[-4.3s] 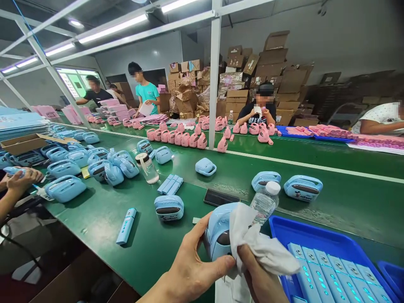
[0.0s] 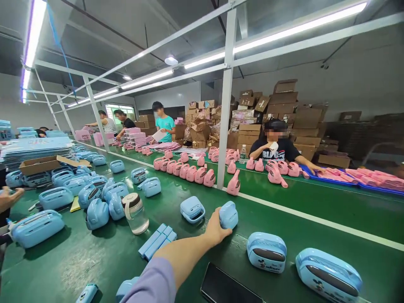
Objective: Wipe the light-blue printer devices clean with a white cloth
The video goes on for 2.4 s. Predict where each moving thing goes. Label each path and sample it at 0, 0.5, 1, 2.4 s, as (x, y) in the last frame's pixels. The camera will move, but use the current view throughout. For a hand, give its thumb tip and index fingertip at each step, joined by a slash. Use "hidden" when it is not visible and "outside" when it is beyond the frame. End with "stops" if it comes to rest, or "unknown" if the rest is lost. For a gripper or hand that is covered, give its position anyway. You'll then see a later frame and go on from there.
light-blue printer with handle: (193, 210) (193, 204) outside outside

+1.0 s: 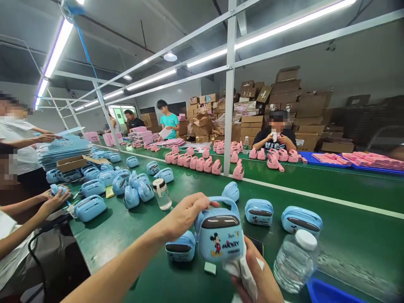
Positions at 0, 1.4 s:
white wiping cloth: (243, 271) outside
light-blue printer with handle: (220, 233) (221, 258)
left hand: (208, 195)/(207, 211) (198, 235)/(214, 239)
right hand: (247, 243)/(233, 242) (241, 271)/(226, 287)

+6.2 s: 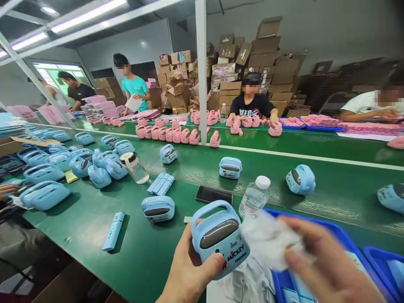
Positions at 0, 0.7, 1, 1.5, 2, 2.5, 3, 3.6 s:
white wiping cloth: (270, 238) (258, 260) (247, 246) (225, 257) (240, 234) (229, 248) (223, 260) (203, 231)
light-blue printer with handle: (220, 240) (216, 254) (207, 241) (203, 257) (221, 254) (214, 243) (195, 248) (182, 239)
left hand: (223, 251)/(213, 222) (209, 262)/(202, 228) (196, 226)/(194, 217) (200, 249)/(208, 224) (236, 294)/(202, 216) (226, 264)/(198, 211) (203, 269)/(186, 218) (164, 229)/(185, 219)
right hand: (284, 236)/(279, 214) (231, 256)/(231, 226) (230, 235)/(224, 217) (217, 261)/(210, 231) (235, 226)/(234, 224) (226, 250)/(228, 239) (222, 256)/(220, 252) (211, 258)/(202, 241)

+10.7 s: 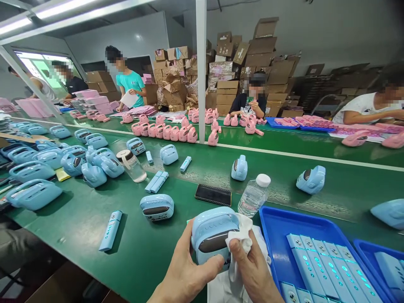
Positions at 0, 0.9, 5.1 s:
white wiping cloth: (241, 238) (232, 240) (228, 235)
light-blue printer with handle: (215, 240) (212, 242) (209, 263)
left hand: (222, 255)/(214, 221) (225, 260)/(212, 228) (213, 251)/(217, 243)
right hand: (237, 232)/(232, 217) (224, 236)/(228, 216) (224, 251)/(220, 240)

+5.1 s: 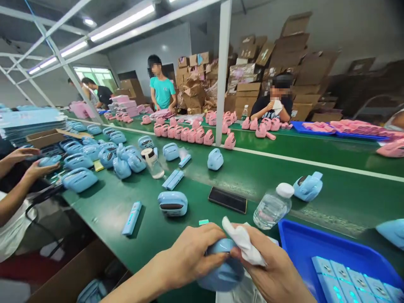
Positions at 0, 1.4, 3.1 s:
white wiping cloth: (243, 242) (273, 284) outside
light-blue printer with handle: (221, 265) (205, 273) (178, 232)
left hand: (226, 254)/(230, 247) (201, 288)/(207, 265) outside
right hand: (238, 257)/(234, 245) (256, 279)/(255, 268) outside

